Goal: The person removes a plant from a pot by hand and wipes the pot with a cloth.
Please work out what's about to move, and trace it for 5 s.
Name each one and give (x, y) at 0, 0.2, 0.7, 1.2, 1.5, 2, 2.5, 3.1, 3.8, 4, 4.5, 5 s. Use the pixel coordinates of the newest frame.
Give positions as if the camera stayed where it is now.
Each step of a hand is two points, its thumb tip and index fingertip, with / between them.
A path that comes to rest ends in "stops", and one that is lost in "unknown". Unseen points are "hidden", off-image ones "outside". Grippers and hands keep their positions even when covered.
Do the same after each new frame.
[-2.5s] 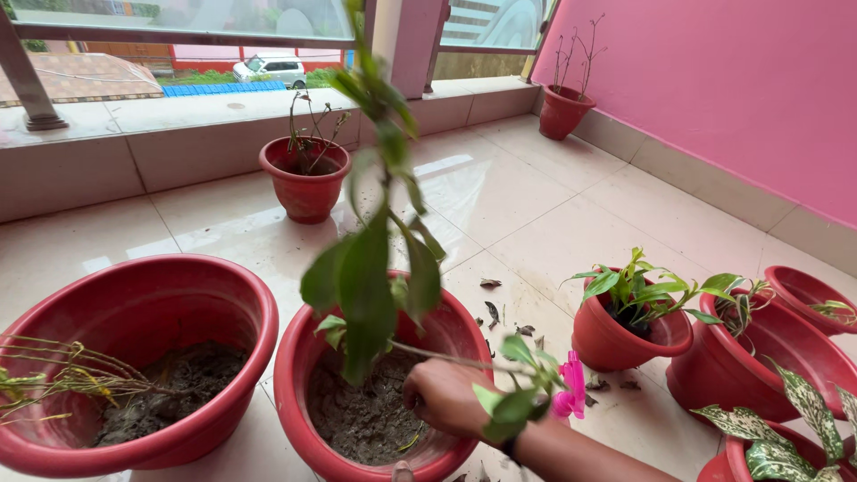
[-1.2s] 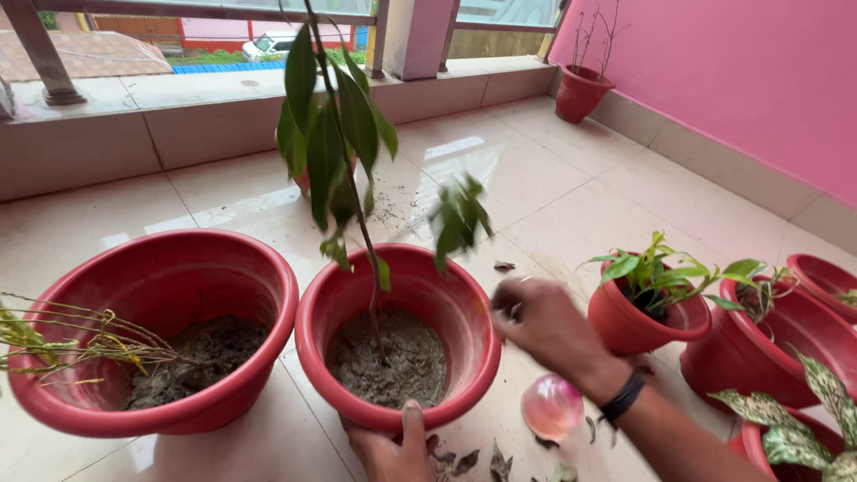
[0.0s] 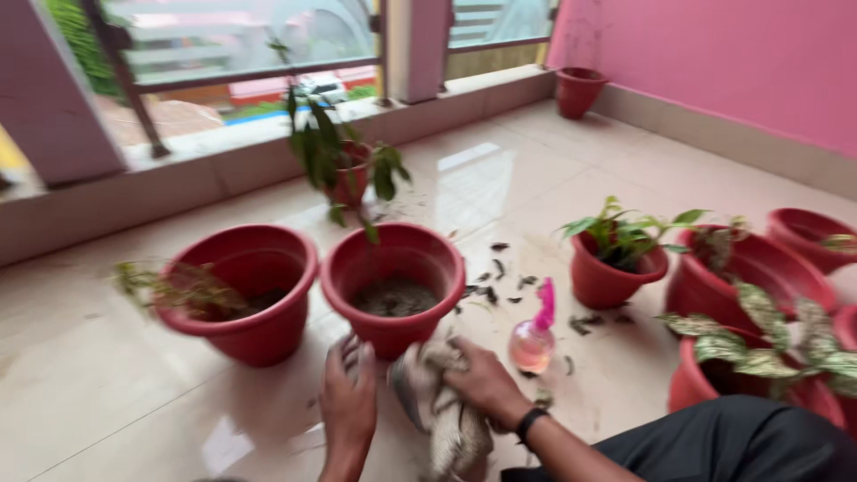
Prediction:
red plastic pot with leafy sapling: (394, 288) (394, 288) (394, 288) (394, 288) (388, 299) (386, 303) (389, 362) (392, 390) (391, 425) (387, 432) (381, 412) (383, 345)
dirty beige cloth: (442, 402) (435, 394) (430, 390) (501, 385) (531, 376) (529, 350) (454, 349) (451, 353) (462, 391) (449, 393) (435, 406) (427, 322)
left hand: (371, 345)/(355, 333) (439, 380)/(430, 351) (425, 382)/(423, 362) (484, 344)/(487, 320) (453, 337)/(429, 318) (457, 307)/(435, 316) (426, 358)/(413, 363) (428, 343)/(398, 367) (439, 382)/(419, 386) (417, 401)/(398, 399) (379, 356)/(376, 374) (398, 331)/(382, 345)
right hand: (451, 374)/(450, 346) (438, 375)/(431, 354) (450, 397)/(445, 380) (518, 362)/(496, 353) (545, 349)/(530, 340) (535, 338)/(522, 323) (475, 360)/(480, 320) (457, 383)/(459, 340) (458, 395)/(469, 353) (448, 399)/(458, 366) (446, 444)/(459, 380) (437, 343)/(434, 296)

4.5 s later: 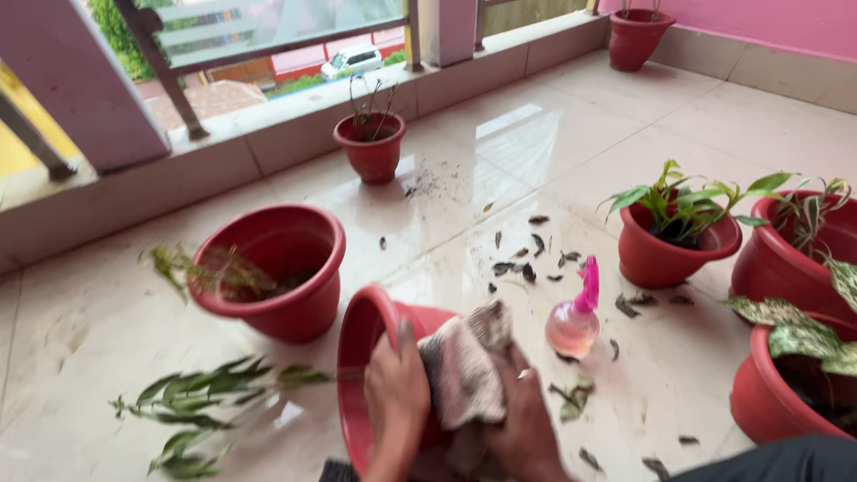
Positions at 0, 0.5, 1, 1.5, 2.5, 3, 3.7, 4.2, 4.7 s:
red plastic pot with leafy sapling: (408, 375) (413, 316) (401, 359) (428, 381) (428, 358) (429, 356) (439, 352) (432, 365) (434, 363)
dirty beige cloth: (466, 372) (464, 288) (466, 353) (494, 343) (465, 357) (465, 333) (478, 341) (475, 352) (479, 352)
left hand: (404, 321)/(407, 338) (426, 296)/(414, 310) (428, 305)/(422, 324) (474, 335)/(459, 350) (417, 320)/(432, 341) (425, 323)/(434, 343) (445, 364)/(446, 360) (428, 310)/(439, 336) (440, 350)/(449, 361)
right hand: (477, 410)/(491, 348) (474, 310)/(472, 261) (475, 375)/(478, 325) (478, 316)/(486, 291) (468, 374)/(458, 315) (463, 329)/(468, 290) (470, 315)/(480, 270) (475, 365)/(479, 315) (457, 309)/(470, 286)

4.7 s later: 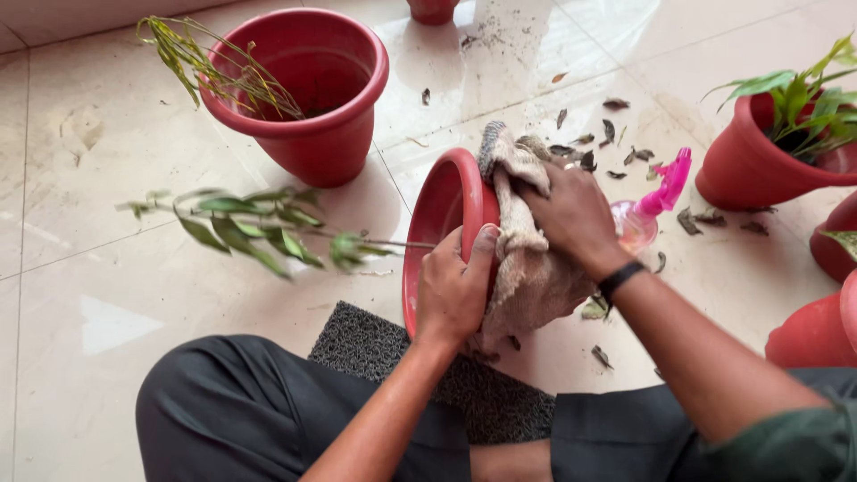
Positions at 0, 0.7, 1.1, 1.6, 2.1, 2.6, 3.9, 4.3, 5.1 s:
red plastic pot with leafy sapling: (471, 241) (492, 253) (475, 262) (482, 200) (476, 230) (478, 238) (469, 263) (482, 265) (480, 268)
dirty beige cloth: (522, 241) (539, 261) (529, 247) (518, 228) (525, 235) (515, 222) (519, 259) (516, 259) (527, 257)
left hand: (493, 225)/(493, 242) (503, 265)/(503, 272) (491, 186)/(483, 220) (484, 207)/(483, 210) (481, 178)/(482, 217) (482, 207)/(482, 231) (477, 156)/(464, 190) (484, 177)/(475, 223) (483, 175)/(481, 199)
right hand: (512, 186)/(531, 163) (532, 213)/(547, 175) (525, 217)/(543, 175) (514, 257)/(544, 198) (525, 250)/(548, 193) (526, 226)/(537, 166) (518, 276)/(542, 219) (515, 203)/(535, 189) (534, 278)/(546, 216)

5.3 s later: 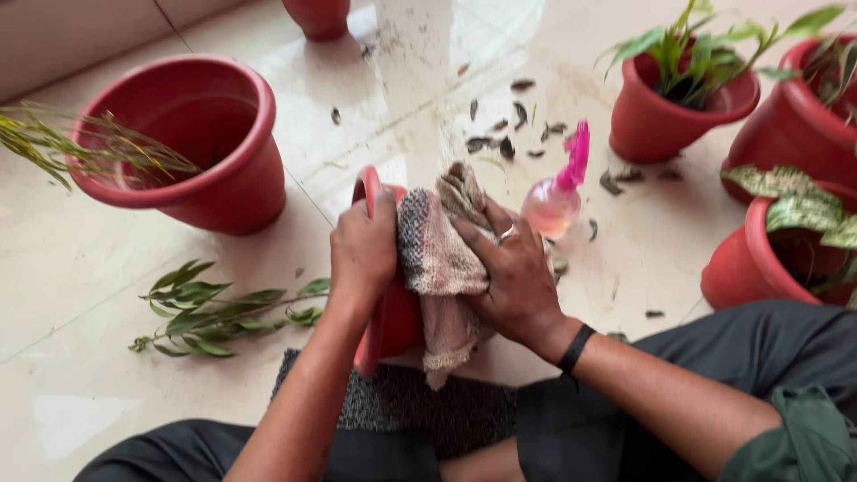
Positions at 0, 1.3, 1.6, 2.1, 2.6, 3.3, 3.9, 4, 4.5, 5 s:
red plastic pot with leafy sapling: (408, 274) (384, 234) (380, 244) (375, 200) (380, 230) (377, 213) (390, 225) (389, 225) (389, 246) (388, 259)
dirty beige cloth: (445, 257) (417, 234) (412, 234) (406, 195) (411, 223) (410, 211) (420, 215) (418, 210) (426, 232) (429, 246)
left hand: (384, 189)/(387, 213) (361, 169)/(365, 202) (358, 186)/(370, 219) (365, 223)/(364, 231) (360, 171)/(374, 207) (354, 137)/(359, 168) (364, 209)/(381, 229) (360, 204)/(380, 226) (372, 150)/(366, 183) (363, 216)/(375, 247)
right hand: (450, 274)/(453, 214) (416, 258)/(427, 197) (406, 221)/(419, 169) (431, 222)/(430, 162) (426, 224)/(419, 169) (436, 242)/(419, 176) (394, 148)/(410, 148) (397, 154)/(408, 148) (429, 253)/(433, 190) (403, 181)/(417, 160)

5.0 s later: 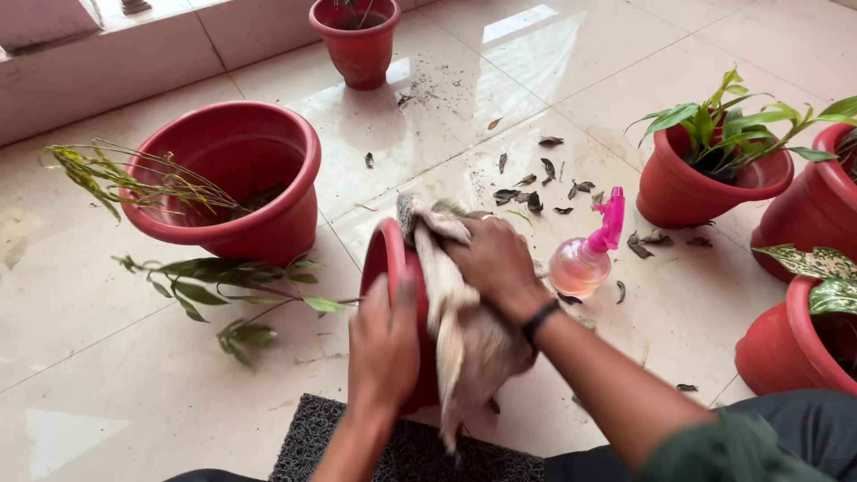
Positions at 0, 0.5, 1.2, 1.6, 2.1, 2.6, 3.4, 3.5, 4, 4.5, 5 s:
red plastic pot with leafy sapling: (422, 319) (417, 301) (420, 280) (421, 293) (414, 290) (416, 312) (411, 273) (414, 273) (415, 288) stops
dirty beige cloth: (459, 305) (447, 266) (460, 286) (461, 280) (460, 286) (471, 302) (465, 279) (465, 267) (459, 277) (469, 287) (458, 265)
left hand: (403, 276)/(409, 305) (403, 259)/(415, 290) (411, 223)/(411, 245) (422, 282)/(429, 297) (420, 217)/(416, 248) (424, 282)/(426, 313) (433, 276)/(434, 290) (434, 279)/(429, 291) (428, 281)/(431, 299) (429, 302)/(431, 303) (428, 288)/(433, 302)
right hand: (439, 241)/(452, 221) (456, 286)/(463, 240) (467, 291)/(471, 239) (451, 224)/(467, 206) (459, 261)/(474, 220) (451, 234)/(463, 221) (467, 308)/(475, 249) (466, 284)/(476, 229) (465, 263)/(467, 219) (454, 225)/(458, 198) (452, 282)/(459, 236)

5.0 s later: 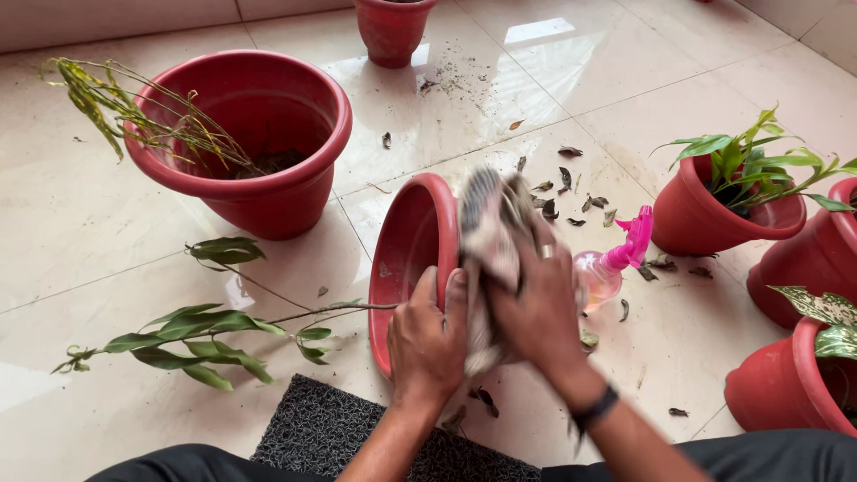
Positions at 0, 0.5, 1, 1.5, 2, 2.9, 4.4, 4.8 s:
red plastic pot with leafy sapling: (439, 274) (443, 284) (444, 280) (451, 275) (453, 271) (456, 277) (449, 313) (453, 320)
dirty beige cloth: (489, 254) (487, 277) (487, 275) (490, 280) (499, 277) (489, 270) (475, 301) (481, 304)
left hand: (461, 275)/(455, 290) (459, 306)/(452, 311) (460, 197)/(441, 223) (454, 208)/(435, 243) (459, 186)/(440, 219) (454, 197)/(433, 226) (433, 311)/(423, 320) (460, 241)/(449, 288)
right hand: (481, 271)/(492, 224) (482, 203)/(496, 205) (486, 223)/(502, 199) (501, 246)/(519, 215) (504, 284)/(523, 229) (490, 274)/(516, 226) (475, 228)/(483, 227) (484, 243)/(485, 224)

